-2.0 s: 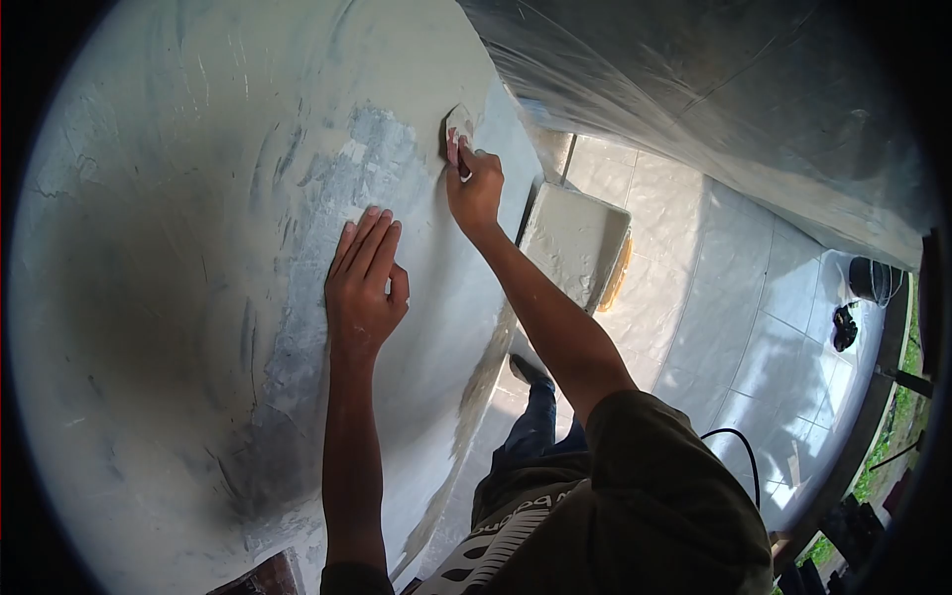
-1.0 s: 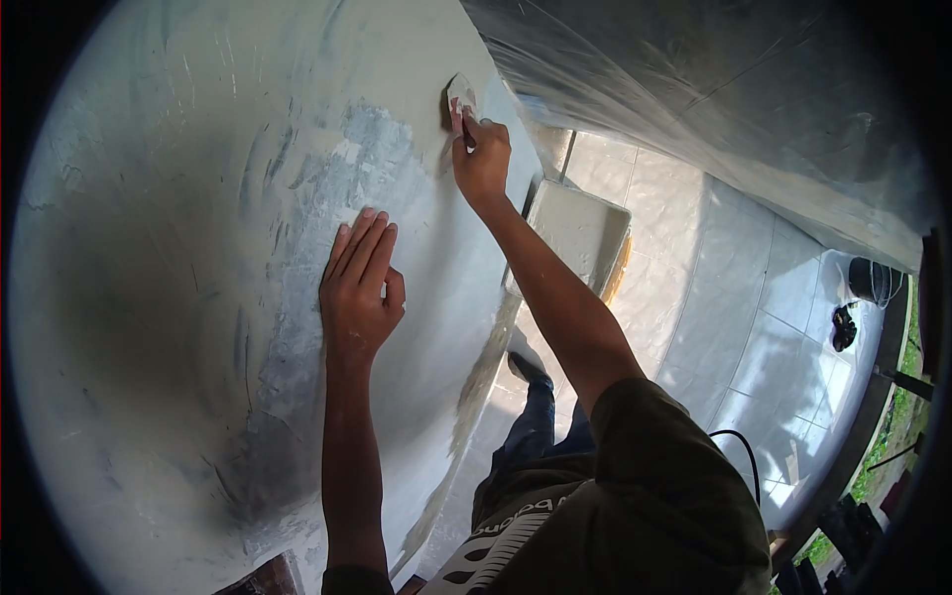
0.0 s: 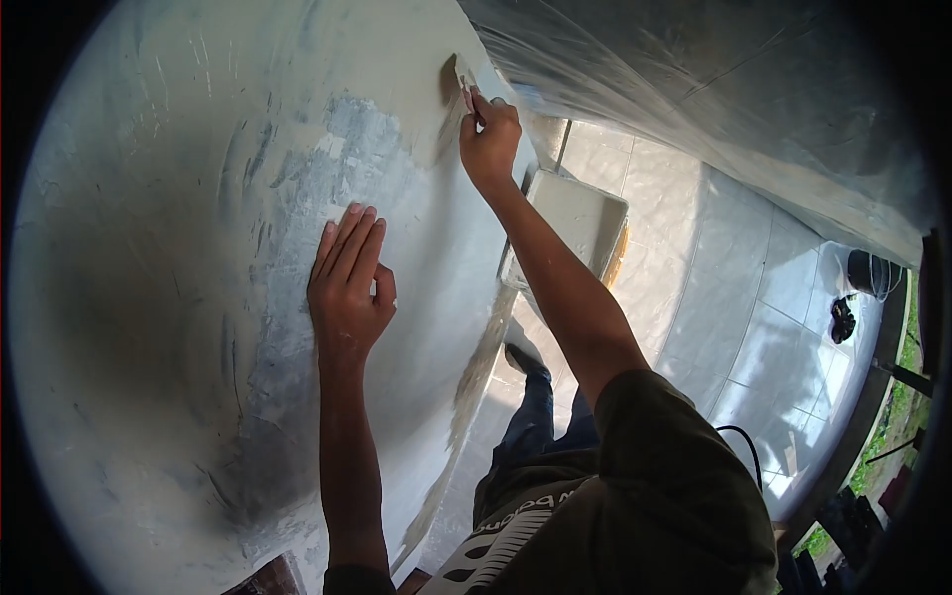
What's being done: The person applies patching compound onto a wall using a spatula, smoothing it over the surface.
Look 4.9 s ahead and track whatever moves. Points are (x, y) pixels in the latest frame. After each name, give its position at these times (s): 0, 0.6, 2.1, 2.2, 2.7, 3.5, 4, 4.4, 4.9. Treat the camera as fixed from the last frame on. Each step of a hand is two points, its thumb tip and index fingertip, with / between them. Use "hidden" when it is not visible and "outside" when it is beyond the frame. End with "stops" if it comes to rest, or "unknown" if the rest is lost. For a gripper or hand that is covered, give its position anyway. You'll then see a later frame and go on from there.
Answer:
putty spatula with reddish handle: (467, 85) (471, 104) (464, 146) (453, 128) (438, 141) (405, 227) (404, 226) (427, 172) (416, 167)
right hand: (470, 122)/(469, 98) (475, 138)/(475, 115) (455, 193)/(459, 165) (448, 171)/(451, 144) (435, 191)/(441, 162) (413, 258)/(412, 231) (414, 259)/(415, 234) (424, 215)/(427, 188) (413, 217)/(418, 187)

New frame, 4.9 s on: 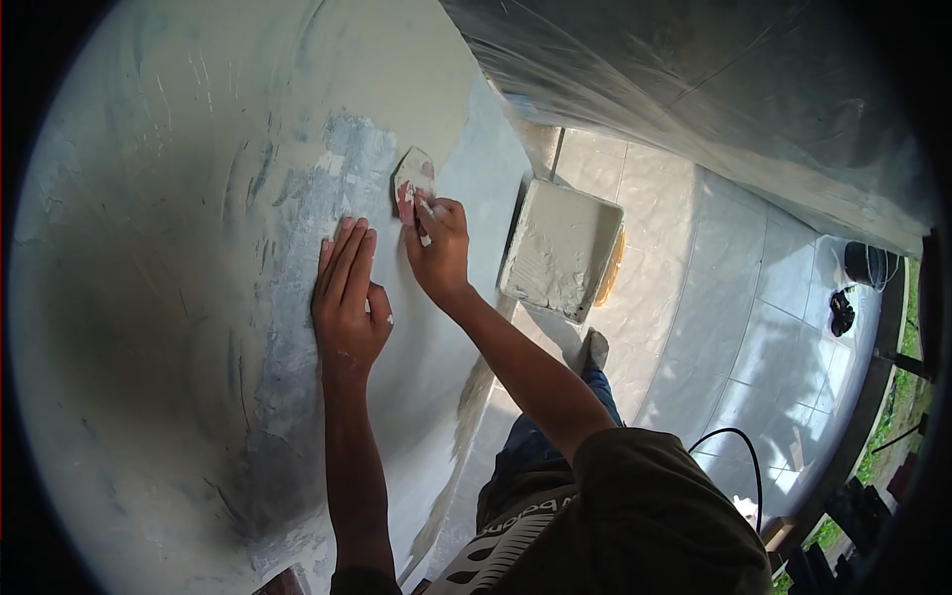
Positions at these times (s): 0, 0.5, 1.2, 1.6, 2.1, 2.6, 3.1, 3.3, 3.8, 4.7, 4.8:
putty spatula with reddish handle: (414, 181) (407, 168) (433, 214) (429, 209) (438, 188) (433, 165) (441, 128) (433, 194) (430, 175) (446, 152) (418, 194)
right hand: (412, 231)/(416, 202) (412, 216)/(412, 191) (436, 247)/(437, 220) (433, 241)/(434, 216) (437, 225)/(436, 203) (432, 205)/(434, 180) (439, 166)/(440, 142) (440, 221)/(438, 194) (436, 211)/(434, 185) (447, 193)/(450, 169) (422, 236)/(421, 210)

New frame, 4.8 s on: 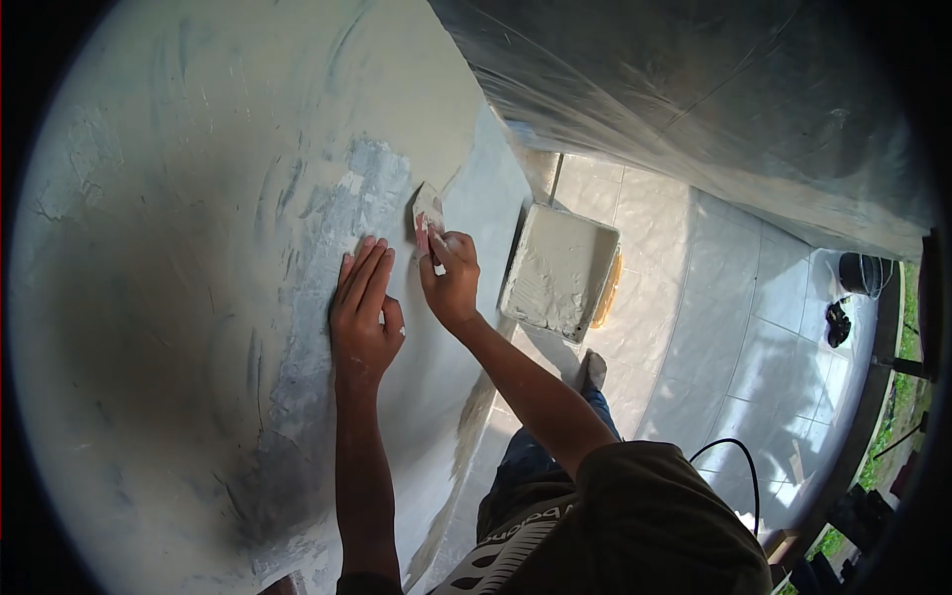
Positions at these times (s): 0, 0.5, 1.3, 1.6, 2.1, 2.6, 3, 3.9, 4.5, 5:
putty spatula with reddish handle: (428, 216) (423, 255) (441, 255) (449, 194) (530, 289) (579, 287) (567, 303) (565, 310) (529, 299) (528, 305)
left hand: (373, 293)/(387, 250) (372, 293)/(386, 251) (375, 293)/(389, 252) (375, 295)/(390, 252) (381, 300)/(390, 256) (475, 317)/(474, 296) (500, 318)/(499, 304) (510, 326)/(509, 314) (501, 333)/(500, 320) (498, 338)/(497, 325)
right hand: (431, 254)/(431, 230) (429, 291)/(427, 265) (444, 277)/(447, 253) (446, 230)/(448, 216) (536, 311)/(527, 296) (581, 298)/(577, 287) (570, 308)/(571, 308) (564, 316)/(568, 318) (528, 306)/(530, 306) (525, 311)/(527, 311)

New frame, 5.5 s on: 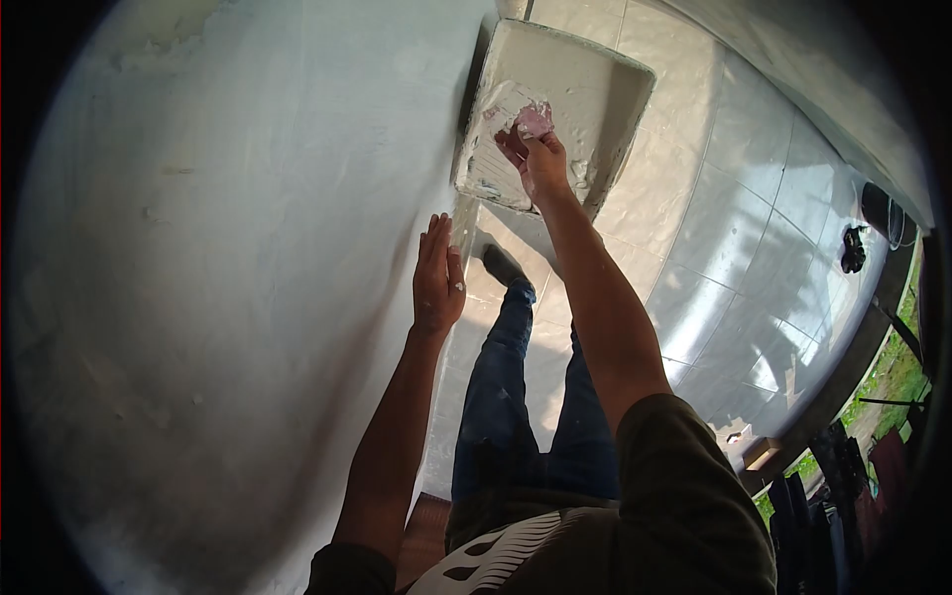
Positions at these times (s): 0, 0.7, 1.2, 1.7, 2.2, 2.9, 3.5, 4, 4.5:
putty spatula with reddish handle: (525, 116) (633, 239) outside hidden hidden hidden hidden hidden hidden
left hand: (452, 247)/(448, 220) (356, 403)/(310, 336) outside unknown
right hand: (521, 127)/(516, 121) (641, 286)/(624, 242) outside unknown

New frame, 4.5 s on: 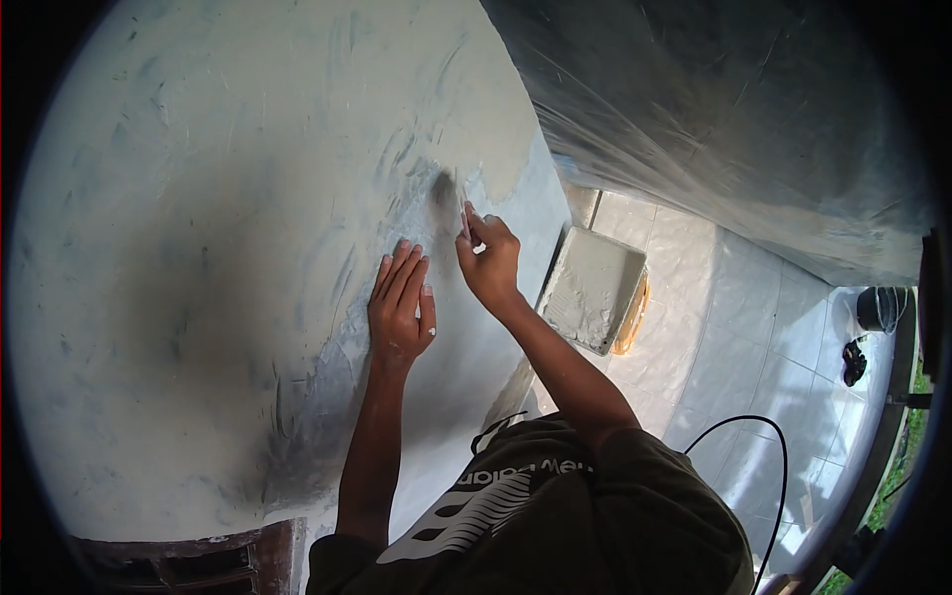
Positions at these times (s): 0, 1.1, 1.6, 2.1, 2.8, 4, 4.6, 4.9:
putty spatula with reddish handle: (463, 204) (478, 156) (482, 152) (475, 153) (433, 190) (460, 149) (431, 149) (450, 167)
right hand: (465, 231)/(466, 202) (472, 190)/(476, 171) (478, 188)/(481, 165) (473, 191)/(476, 166) (436, 226)/(437, 203) (457, 187)/(458, 158) (434, 188)/(435, 167) (453, 200)/(451, 170)

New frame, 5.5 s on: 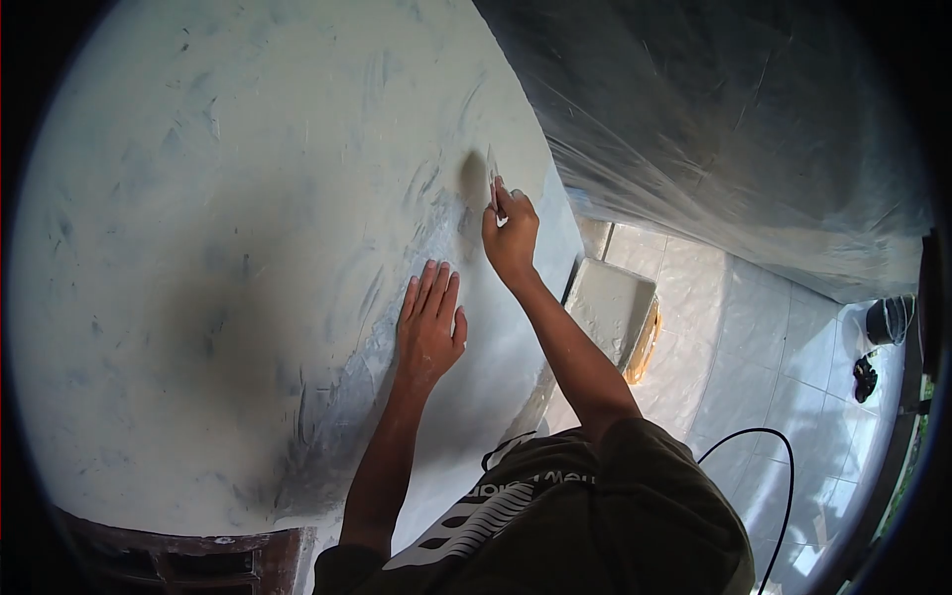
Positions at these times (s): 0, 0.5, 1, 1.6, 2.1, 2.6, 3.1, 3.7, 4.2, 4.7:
putty spatula with reddish handle: (494, 178) (486, 167) (490, 173) (483, 192) (480, 205) (477, 214) (477, 186) (464, 234) (453, 223) (436, 234)
left hand: (456, 308)/(453, 275) (433, 290)/(431, 254) (443, 297)/(442, 260) (453, 307)/(451, 272) unknown
right hand: (491, 210)/(492, 182) (482, 205)/(486, 178) (489, 208)/(491, 181) (481, 225)/(486, 198) (478, 240)/(481, 217) (475, 247)/(476, 222) (477, 220)/(479, 193) (468, 265)/(468, 238) (462, 250)/(460, 227) (446, 258)/(444, 230)

